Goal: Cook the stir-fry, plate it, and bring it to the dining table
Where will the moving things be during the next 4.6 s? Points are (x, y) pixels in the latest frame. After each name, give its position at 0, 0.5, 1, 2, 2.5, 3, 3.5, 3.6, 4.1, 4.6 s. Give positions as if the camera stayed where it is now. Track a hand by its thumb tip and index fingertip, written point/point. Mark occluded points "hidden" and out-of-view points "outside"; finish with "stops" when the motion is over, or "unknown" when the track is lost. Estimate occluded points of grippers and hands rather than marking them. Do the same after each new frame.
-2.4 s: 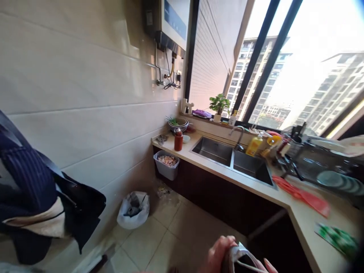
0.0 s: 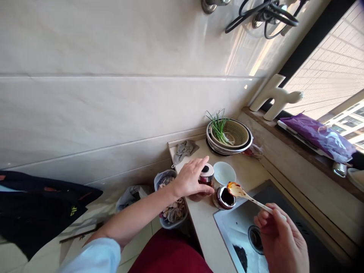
long pale spoon: (251, 199) (215, 186) (214, 184) (220, 185) (247, 202) (235, 205) (235, 204) (242, 203) (209, 182) (215, 182)
steel lid with black loop: (206, 172) (188, 167) (191, 168) (191, 167) (191, 168) (191, 168) (191, 168) (192, 168) stops
left hand: (215, 191)/(210, 157) (190, 168)/(184, 164) (195, 171)/(186, 164) (195, 170)/(187, 164) (196, 170)/(187, 164) (196, 171)/(188, 163) (197, 173)/(187, 165) (196, 172)/(186, 165) (198, 172)/(189, 163) (201, 173)/(188, 163)
right hand: (274, 211)/(269, 207) (223, 198)/(219, 194) (221, 186)/(216, 188) (235, 187)/(229, 188) (266, 215)/(261, 212) (241, 224)/(238, 215) (242, 224)/(238, 215) (249, 226)/(248, 217) (214, 196)/(210, 199) (220, 175)/(220, 188)

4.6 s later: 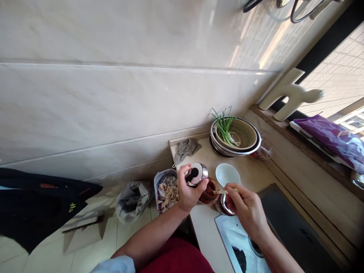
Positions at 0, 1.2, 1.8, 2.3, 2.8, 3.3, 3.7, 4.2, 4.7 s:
long pale spoon: (221, 192) (250, 205) (243, 214) (253, 210) (213, 190) (221, 193) (223, 195) (226, 194) (232, 203)
right hand: (227, 185)/(226, 199) (271, 213)/(263, 211) (249, 233)/(244, 223) (266, 235)/(264, 228) (217, 201)/(212, 197) (233, 191)/(226, 196) (238, 195)/(229, 197) (243, 197)/(235, 198) unknown

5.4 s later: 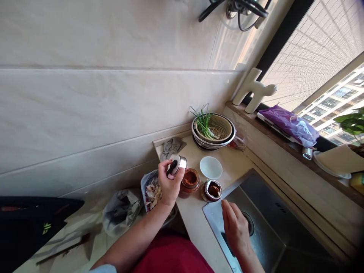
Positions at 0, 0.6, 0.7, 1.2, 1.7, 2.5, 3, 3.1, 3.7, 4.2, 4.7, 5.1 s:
long pale spoon: (219, 196) (210, 186) (202, 185) (190, 180) (196, 181) (202, 178) (205, 179) (206, 178) (222, 196) (220, 195) (214, 195) (203, 187)
right hand: (226, 209)/(220, 202) (221, 192)/(219, 189) (208, 188)/(204, 186) (197, 184)/(192, 187) (200, 175)/(199, 185) (210, 172)/(209, 178) (216, 175)/(214, 181) (217, 175)/(215, 180) (232, 209)/(228, 205) (226, 212)/(220, 204) (233, 217)/(227, 211) (215, 203)/(210, 196)

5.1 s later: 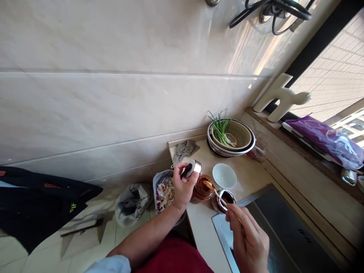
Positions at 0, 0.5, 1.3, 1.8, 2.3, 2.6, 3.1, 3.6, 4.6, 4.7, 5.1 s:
long pale spoon: (220, 198) (209, 196) (204, 188) (209, 187) (210, 186) (212, 183) (216, 180) (217, 182) (219, 190) (214, 188) (208, 186)
right hand: (232, 218)/(227, 209) (221, 211)/(212, 205) (217, 194)/(211, 204) (221, 194)/(212, 199) (224, 192)/(217, 199) (227, 187)/(223, 195) (225, 175)/(225, 185) (226, 181)/(225, 192) (222, 194)/(218, 200) (217, 198)/(212, 202) (213, 188)/(212, 198)

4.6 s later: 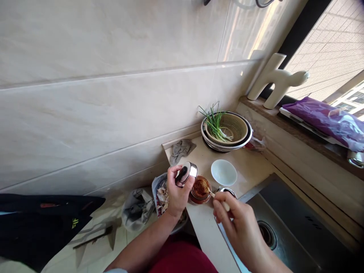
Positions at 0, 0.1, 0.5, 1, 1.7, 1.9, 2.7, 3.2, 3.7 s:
long pale spoon: (213, 195) (208, 193) (202, 191) (212, 189) (218, 196) (218, 196) (215, 197) (215, 197) (249, 215)
right hand: (216, 200)/(213, 206) (212, 204)/(207, 209) (207, 193)/(207, 204) (225, 185)/(223, 194) (223, 198)/(221, 210) (222, 200)/(220, 210) (224, 196)/(219, 203) (225, 203)/(217, 206) (265, 232)/(255, 228)

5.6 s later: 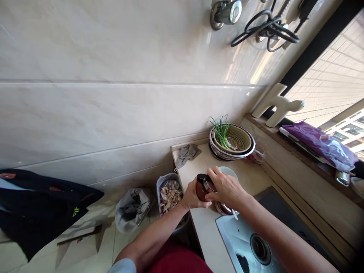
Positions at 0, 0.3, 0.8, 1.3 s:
tall jar of red chili paste: hidden (205, 198) outside hidden
steel lid with black loop: (208, 183) (212, 183) (174, 232) hidden
right hand: (209, 195)/(210, 180) (209, 194)/(215, 180) (178, 265)/(173, 204) unknown

